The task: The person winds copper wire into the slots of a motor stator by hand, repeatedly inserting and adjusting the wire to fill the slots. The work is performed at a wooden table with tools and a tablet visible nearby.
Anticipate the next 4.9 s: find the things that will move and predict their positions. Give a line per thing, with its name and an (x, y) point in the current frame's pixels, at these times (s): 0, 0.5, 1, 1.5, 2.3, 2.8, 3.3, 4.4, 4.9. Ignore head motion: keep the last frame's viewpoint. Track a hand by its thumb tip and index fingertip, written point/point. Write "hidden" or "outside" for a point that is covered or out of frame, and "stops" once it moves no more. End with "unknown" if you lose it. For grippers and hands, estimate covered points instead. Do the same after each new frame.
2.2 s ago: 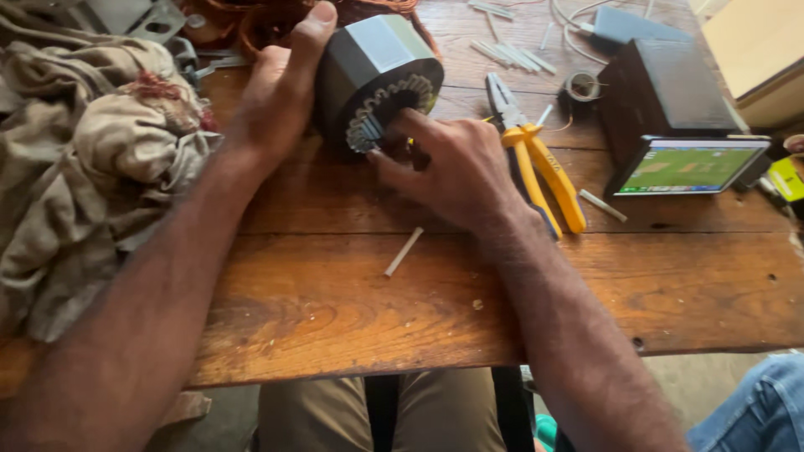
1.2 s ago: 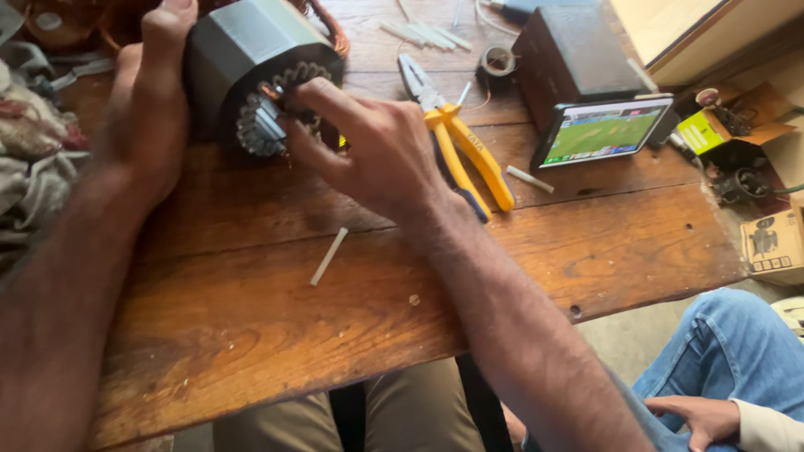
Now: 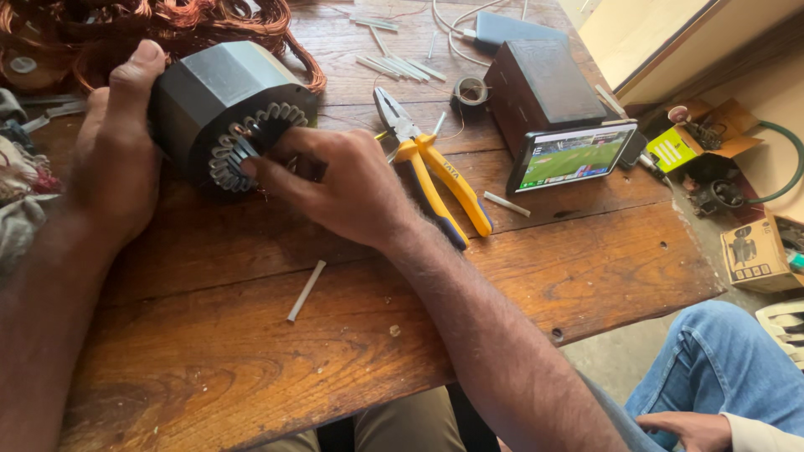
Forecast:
dark metal motor stator: (232, 114) (238, 115) (240, 115) (241, 116) (244, 116) (252, 115) (260, 112) hidden (262, 119)
copper wire coil: (258, 141) (258, 139) (257, 139) (259, 137) (273, 164) (277, 161) (286, 163) (276, 163) (284, 163)
left hand: (139, 47)/(201, 104) (144, 60)/(189, 85) (156, 56)/(205, 112) (142, 55)/(210, 89) (158, 59)/(216, 123) (165, 57)/(243, 86) (179, 52)/(260, 90) unknown
right hand: (254, 172)/(265, 157) (247, 166)/(259, 148) (257, 166)/(264, 149) (260, 160)/(282, 161) (290, 126)/(292, 151) (274, 146)/(305, 148) (283, 147)/(297, 136) (282, 142)/(289, 131) (287, 142)/(298, 150)

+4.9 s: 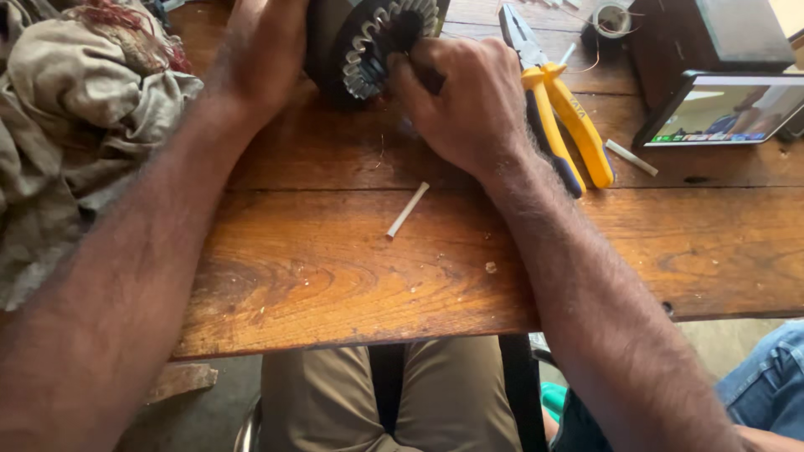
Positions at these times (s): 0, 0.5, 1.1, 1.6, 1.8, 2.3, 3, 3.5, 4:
left hand: outside outside outside/(367, 2) outside outside outside outside outside/(359, 3) outside
right hand: (394, 59)/(401, 72) (400, 46)/(399, 78) (417, 64)/(414, 39) (401, 57)/(403, 47) (433, 49)/(432, 37) (408, 61)/(407, 43) (392, 57)/(387, 32) (466, 31)/(468, 22) (399, 72)/(390, 54)

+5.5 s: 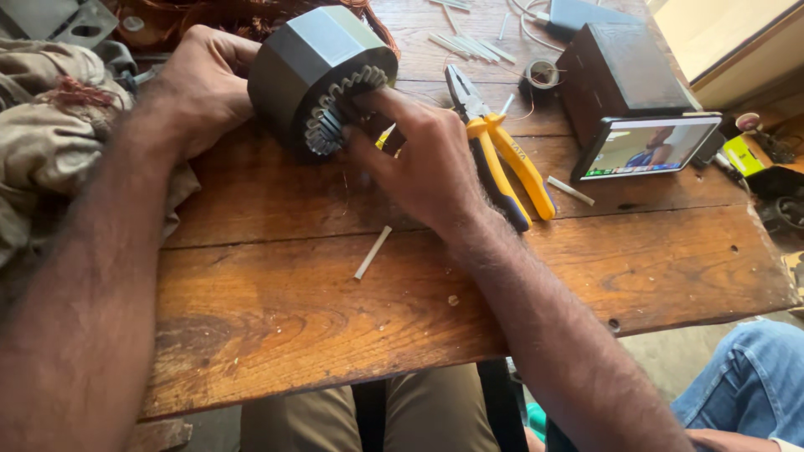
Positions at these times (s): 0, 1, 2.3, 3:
copper wire coil: (348, 119) (343, 132) (348, 139) (345, 141)
left hand: (299, 100)/(305, 79) (238, 12)/(235, 106) (247, 8)/(298, 76) (242, 4)/(294, 82)
right hand: (354, 133)/(356, 93) (347, 162)/(348, 144) (353, 152)/(352, 140) (356, 162)/(363, 145)

